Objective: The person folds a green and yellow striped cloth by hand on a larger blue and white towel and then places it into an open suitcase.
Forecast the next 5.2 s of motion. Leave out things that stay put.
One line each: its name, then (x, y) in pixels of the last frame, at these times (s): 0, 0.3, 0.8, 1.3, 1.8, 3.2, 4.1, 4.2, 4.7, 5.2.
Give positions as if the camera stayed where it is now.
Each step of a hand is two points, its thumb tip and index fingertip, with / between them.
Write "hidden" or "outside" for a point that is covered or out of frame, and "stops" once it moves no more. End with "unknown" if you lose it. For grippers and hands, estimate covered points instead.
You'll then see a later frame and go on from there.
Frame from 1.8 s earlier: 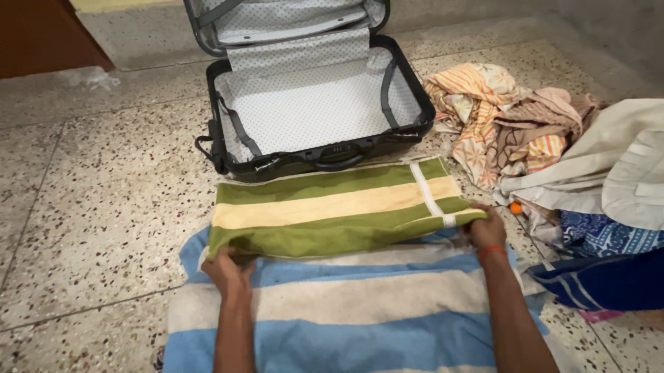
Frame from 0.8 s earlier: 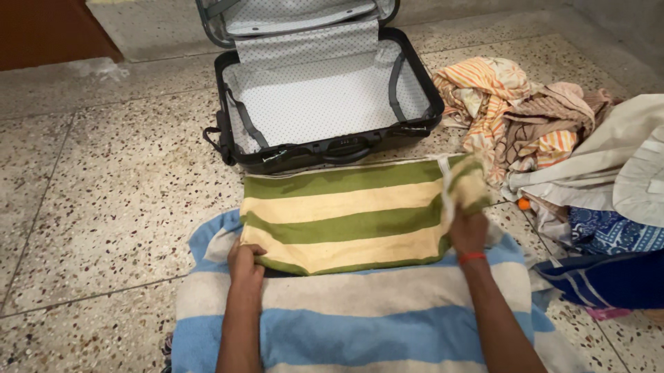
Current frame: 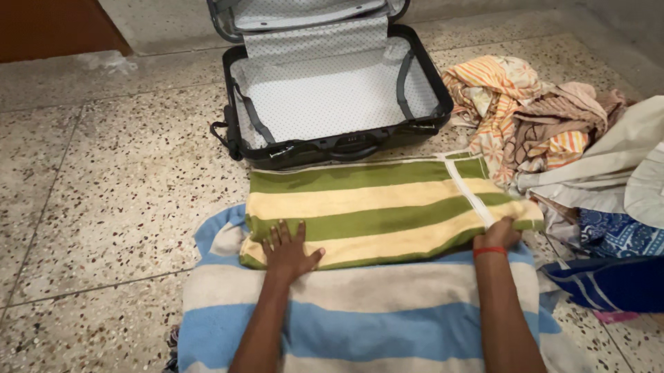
green and yellow striped cloth: (371, 212) (369, 210) (370, 212) (369, 208) (367, 209) (348, 204) (335, 212) stops
left hand: (323, 252)/(301, 221) (358, 237)/(352, 206) (431, 245)/(415, 216) (433, 252)/(409, 218) (421, 245)/(394, 202) (366, 191)/(363, 193) (343, 187)/(339, 188) (335, 183)/(329, 184) (369, 176)/(357, 162) (400, 166)/(406, 159)
right hand: (512, 213)/(512, 211) (479, 208)/(496, 209) (481, 206)/(499, 200) (465, 208)/(492, 196) (486, 193)/(485, 193) (387, 248)/(367, 222) (410, 213)/(410, 222) (410, 219)/(413, 226) (406, 213)/(417, 217) (409, 212)/(426, 222)

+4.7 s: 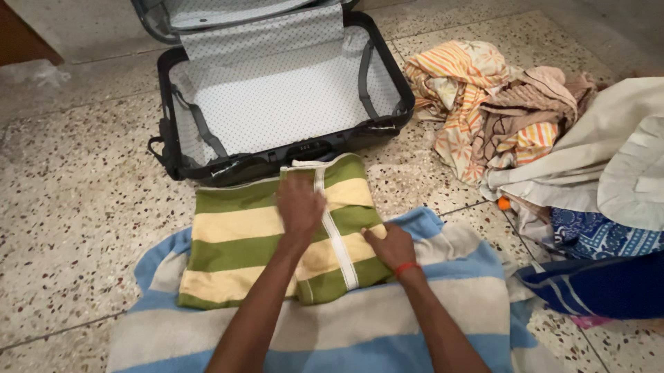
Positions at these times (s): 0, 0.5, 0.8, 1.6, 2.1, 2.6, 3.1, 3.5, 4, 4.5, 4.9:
left hand: (319, 192)/(304, 178) (356, 174)/(363, 165) (363, 173)/(364, 156) (292, 203)/(288, 195) (258, 200)/(256, 181) (287, 239)/(268, 223) (299, 239)/(285, 216) (274, 230)/(292, 229) (273, 263)/(273, 246) (241, 255)/(250, 248) (244, 242)/(238, 229)
right hand: (362, 231)/(375, 231) (363, 230)/(384, 237) (362, 237)/(389, 240) (319, 288)/(308, 270) (312, 255)/(315, 254) (346, 230)/(364, 218) (348, 237)/(360, 212) (330, 247)/(333, 236) (271, 301)/(269, 274) (332, 273)/(331, 239) (347, 270)/(334, 245)

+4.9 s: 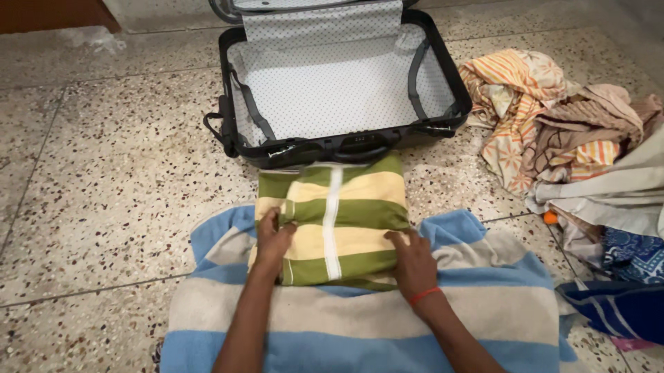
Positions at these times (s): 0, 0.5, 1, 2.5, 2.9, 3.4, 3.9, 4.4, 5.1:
green and yellow striped cloth: (332, 222) (328, 220) (328, 224) (374, 221) (370, 222) (366, 219) (370, 217) stops
left hand: (295, 223)/(289, 210) (286, 214)/(267, 193) (266, 225)/(253, 206) (323, 242)/(306, 222) (316, 216)/(317, 213) (314, 217)/(289, 202) (322, 255)/(297, 255) (325, 230)/(312, 235) (329, 283)/(322, 257)
right hand: (397, 263)/(388, 236) (402, 259)/(393, 231) (402, 253)/(394, 234) (440, 271)/(438, 257) (414, 227)/(432, 213) (418, 224)/(442, 203) (375, 288)/(368, 260) (381, 244)/(385, 232) (361, 270)/(351, 264)

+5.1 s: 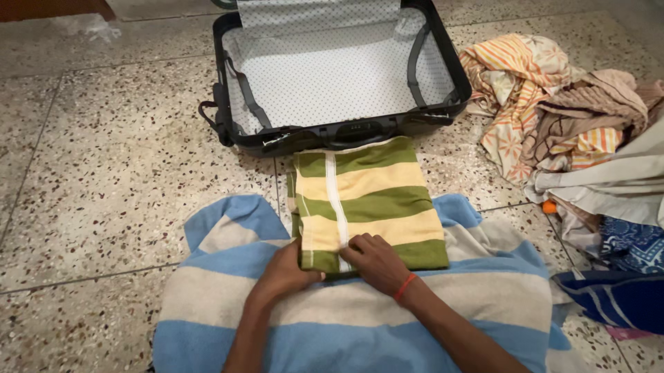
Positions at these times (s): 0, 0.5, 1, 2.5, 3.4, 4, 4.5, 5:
left hand: (321, 273)/(314, 247) (318, 223)/(312, 239) (309, 216)/(311, 204) (315, 186)/(276, 172) (320, 228)/(292, 200) (298, 264)/(291, 228) (347, 280)/(332, 224) (359, 252)/(338, 202)
right hand: (354, 260)/(344, 254) (350, 265)/(342, 250) (358, 261)/(342, 259) (402, 205)/(427, 184) (430, 205)/(421, 201) (438, 254)/(439, 243) (363, 253)/(367, 217) (418, 216)/(430, 208)

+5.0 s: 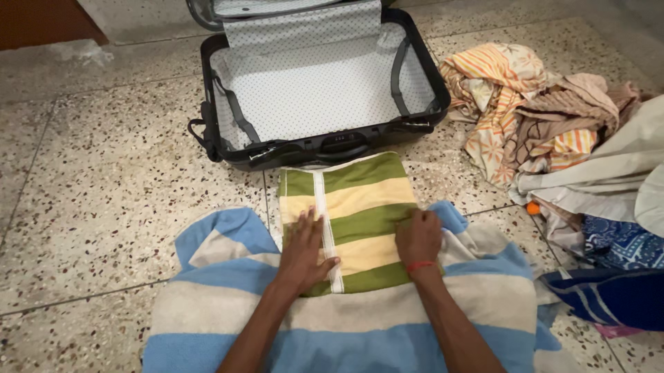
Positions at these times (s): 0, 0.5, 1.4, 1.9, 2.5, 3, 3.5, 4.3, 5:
left hand: (342, 262)/(319, 213) (344, 267)/(324, 211) (399, 160)/(395, 150) (393, 152)/(382, 141) (396, 191)/(385, 165) (352, 229)/(328, 193) (335, 232)/(305, 196) (334, 236)/(325, 203) (331, 212)/(295, 174)
right hand: (400, 224)/(411, 215) (409, 216)/(424, 210) (411, 222)/(427, 234) (415, 229)/(429, 223) (415, 252)/(434, 252) (396, 208)/(399, 199) (360, 231)/(368, 201) (344, 252)/(348, 217) (341, 249)/(347, 215)

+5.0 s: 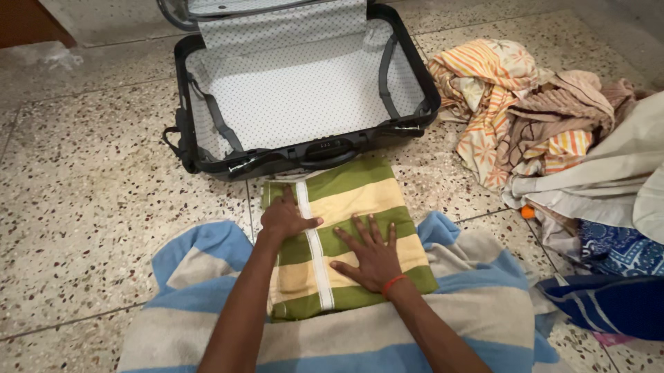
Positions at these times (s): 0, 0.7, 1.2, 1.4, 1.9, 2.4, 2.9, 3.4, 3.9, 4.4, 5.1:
left hand: (321, 224)/(283, 185) (297, 197)/(288, 178) (289, 209)/(281, 178) (317, 228)/(313, 198) (333, 230)/(320, 203) (326, 233)/(322, 204) (327, 234)/(300, 203) (284, 238)/(259, 221) (281, 244)/(266, 239) (278, 232)/(266, 232) (326, 244)/(319, 219)
right hand: (332, 265)/(337, 228) (332, 262)/(337, 228) (332, 261)/(337, 228) (333, 259)/(337, 227) (358, 228)/(371, 200) (354, 216)/(362, 191) (351, 219)/(355, 194) (393, 212)/(410, 199) (396, 215)/(410, 200) (392, 216)/(406, 201) (333, 252)/(330, 225)

